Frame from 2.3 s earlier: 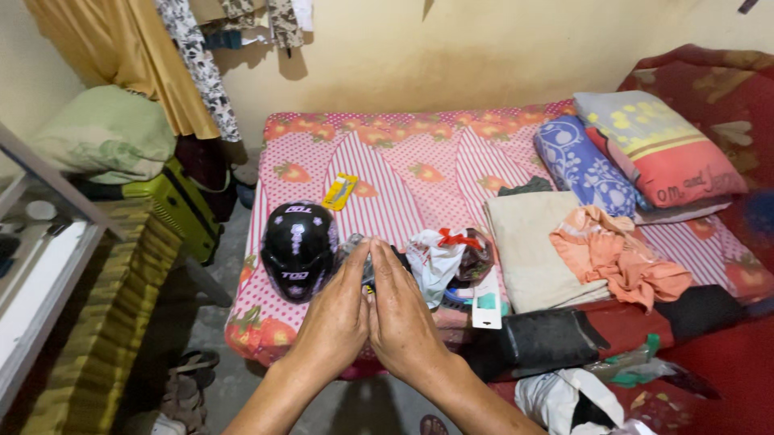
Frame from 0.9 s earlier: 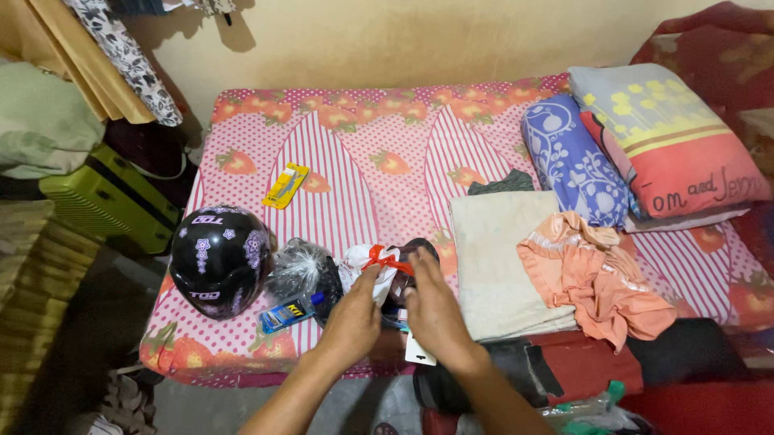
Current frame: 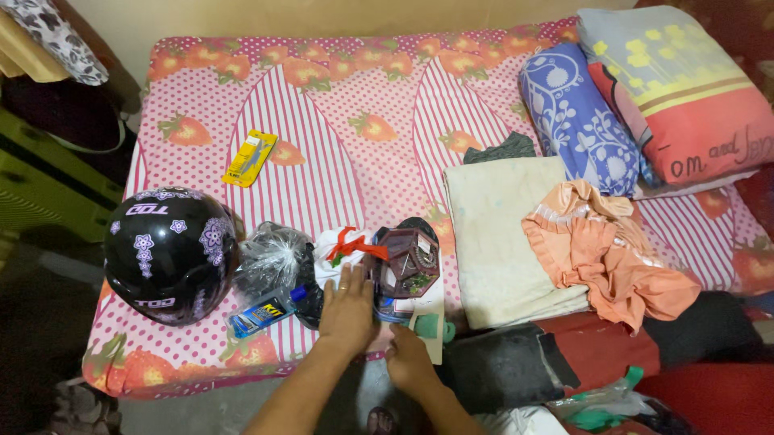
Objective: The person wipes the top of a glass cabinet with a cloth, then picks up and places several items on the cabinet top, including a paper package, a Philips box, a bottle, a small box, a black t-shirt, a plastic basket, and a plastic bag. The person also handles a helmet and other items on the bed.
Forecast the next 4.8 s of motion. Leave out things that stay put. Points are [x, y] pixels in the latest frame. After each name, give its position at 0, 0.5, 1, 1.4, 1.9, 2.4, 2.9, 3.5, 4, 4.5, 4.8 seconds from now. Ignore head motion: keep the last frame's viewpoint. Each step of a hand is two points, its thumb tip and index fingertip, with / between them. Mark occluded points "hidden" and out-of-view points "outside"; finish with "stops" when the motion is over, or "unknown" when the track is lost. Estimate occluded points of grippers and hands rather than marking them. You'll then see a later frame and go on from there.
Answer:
blue plastic basket with pink organizer and small items: [406, 284] [399, 281] [396, 277] [393, 271] [410, 246] [398, 231] [401, 230] [222, 335] outside hidden hidden
white plastic bag with red print: [341, 260] [335, 258] [329, 262] [331, 264] [303, 275] [296, 268] [439, 256] [439, 256] [439, 256] [439, 256] hidden
left hand: [369, 315]/[366, 281] [359, 310]/[354, 281] [353, 320]/[349, 289] [349, 327]/[347, 297] [313, 314]/[308, 284] [300, 305]/[303, 282] [354, 255]/[340, 224] [237, 336]/[191, 324] outside unknown
right hand: [395, 347]/[394, 324] [383, 334]/[378, 334] [394, 311]/[387, 310] [396, 305]/[388, 308] [419, 289]/[421, 292] [424, 267]/[418, 267] [433, 250]/[426, 251] [333, 259]/[336, 275] [207, 359]/[209, 370] outside unknown

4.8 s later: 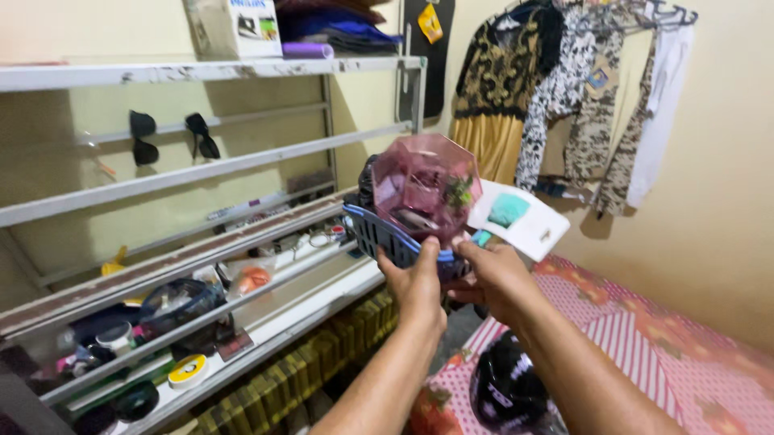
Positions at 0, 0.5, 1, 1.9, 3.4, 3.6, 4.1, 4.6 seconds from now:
blue plastic basket with pink organizer and small items: [411, 236] [380, 173] [424, 73] outside outside outside [159, 11] outside
left hand: [433, 240]/[381, 243] [378, 162]/[346, 170] [377, 52]/[377, 76] outside outside outside outside/[129, 13] [170, 38]/[162, 28]
right hand: [460, 239]/[454, 259] [420, 198]/[442, 163] [419, 107]/[446, 61] outside [166, 12]/[173, 6] [170, 19]/[175, 11] [185, 34]/[206, 35] [185, 47]/[179, 37]

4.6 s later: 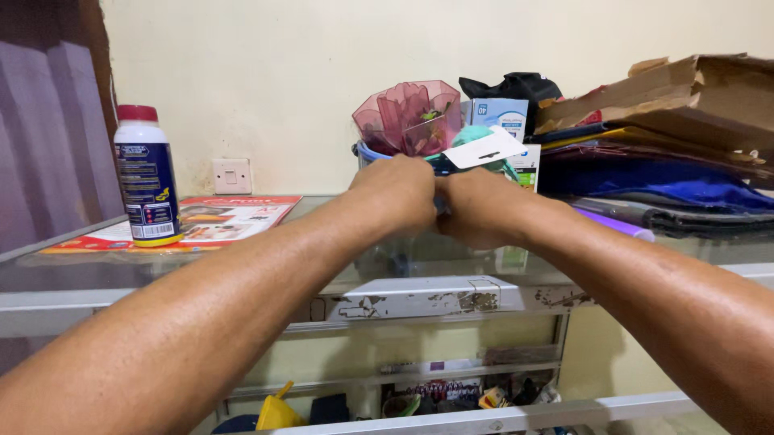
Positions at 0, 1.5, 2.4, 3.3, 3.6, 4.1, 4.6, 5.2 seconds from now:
left hand: [420, 212]/[414, 193] [404, 207]/[397, 211] [425, 225]/[425, 214] [387, 330]/[415, 311] outside unknown
right hand: [437, 224]/[432, 204] [446, 217]/[439, 212] [421, 254]/[401, 224] [349, 381]/[401, 345] outside unknown

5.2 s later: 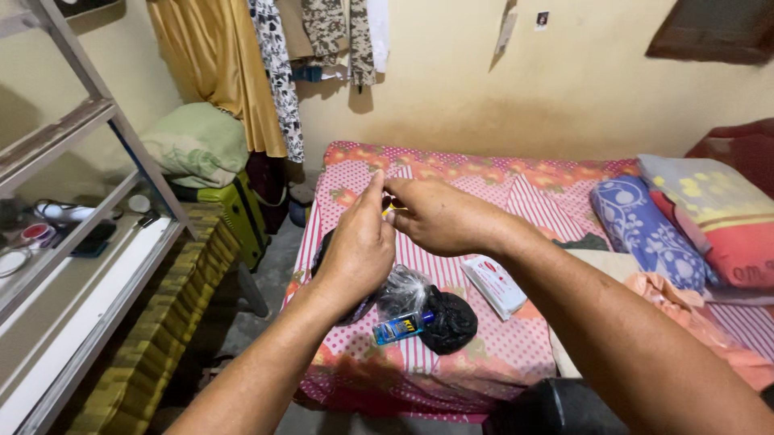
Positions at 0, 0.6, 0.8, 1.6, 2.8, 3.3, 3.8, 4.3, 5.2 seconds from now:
clear KIT bottle with blue cap: [400, 327] [400, 327] [400, 327] hidden [412, 312] [413, 288] [375, 229] [254, 215] outside
left hand: [379, 218]/[376, 168] [391, 269]/[395, 226] [393, 278]/[402, 237] [408, 303]/[412, 284] [397, 320]/[393, 309] [398, 295]/[395, 291] [352, 235]/[351, 241] [217, 214]/[228, 224] outside
right hand: [389, 216]/[379, 199] [402, 273]/[393, 247] [411, 282]/[402, 260] [421, 296]/[420, 283] [404, 320]/[405, 324] [402, 292]/[403, 287] [361, 233]/[370, 224] [237, 211]/[251, 205] outside

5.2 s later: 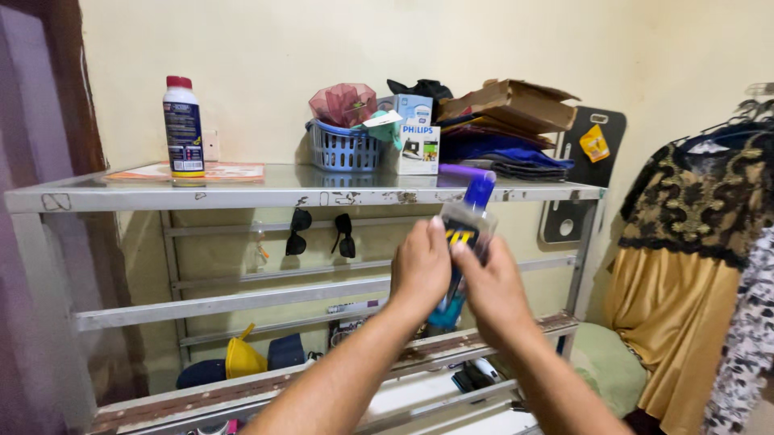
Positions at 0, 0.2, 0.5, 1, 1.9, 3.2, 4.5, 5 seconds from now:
clear KIT bottle with blue cap: [461, 250] [466, 173] [449, 119] [441, 126] [437, 139] hidden [441, 124] [441, 124]
white bottle with red cap and dark blue label: [184, 128] [184, 128] [184, 128] [184, 128] [184, 128] [195, 126] [322, 103] [410, 120]
left hand: [437, 218]/[438, 236] [446, 164]/[438, 159] [438, 117]/[426, 110] [436, 126]/[424, 133] [434, 145]/[426, 147] [196, 132]/[178, 125] [319, 97]/[313, 112] [401, 119]/[389, 129]
right hand: [458, 245]/[457, 236] [460, 169]/[462, 163] [448, 115]/[453, 116] [433, 124]/[451, 121] [428, 142]/[435, 136] [215, 137]/[235, 131] [315, 107]/[332, 101] [395, 129]/[423, 114]

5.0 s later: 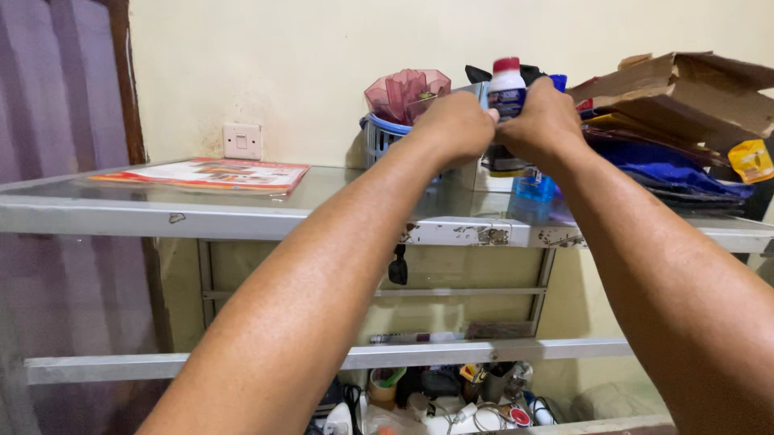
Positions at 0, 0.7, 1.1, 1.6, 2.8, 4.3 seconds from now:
white bottle with red cap and dark blue label: [507, 115] [520, 145] [519, 146] [529, 161] stops
left hand: [494, 113]/[472, 127] [510, 150]/[490, 155] [499, 158]/[480, 161] [494, 167]/[476, 168] [533, 182]/[519, 175] outside
right hand: [483, 127]/[529, 106] [508, 157]/[554, 123] [520, 184]/[493, 176] [525, 195]/[488, 181] [561, 188]/[545, 183] outside

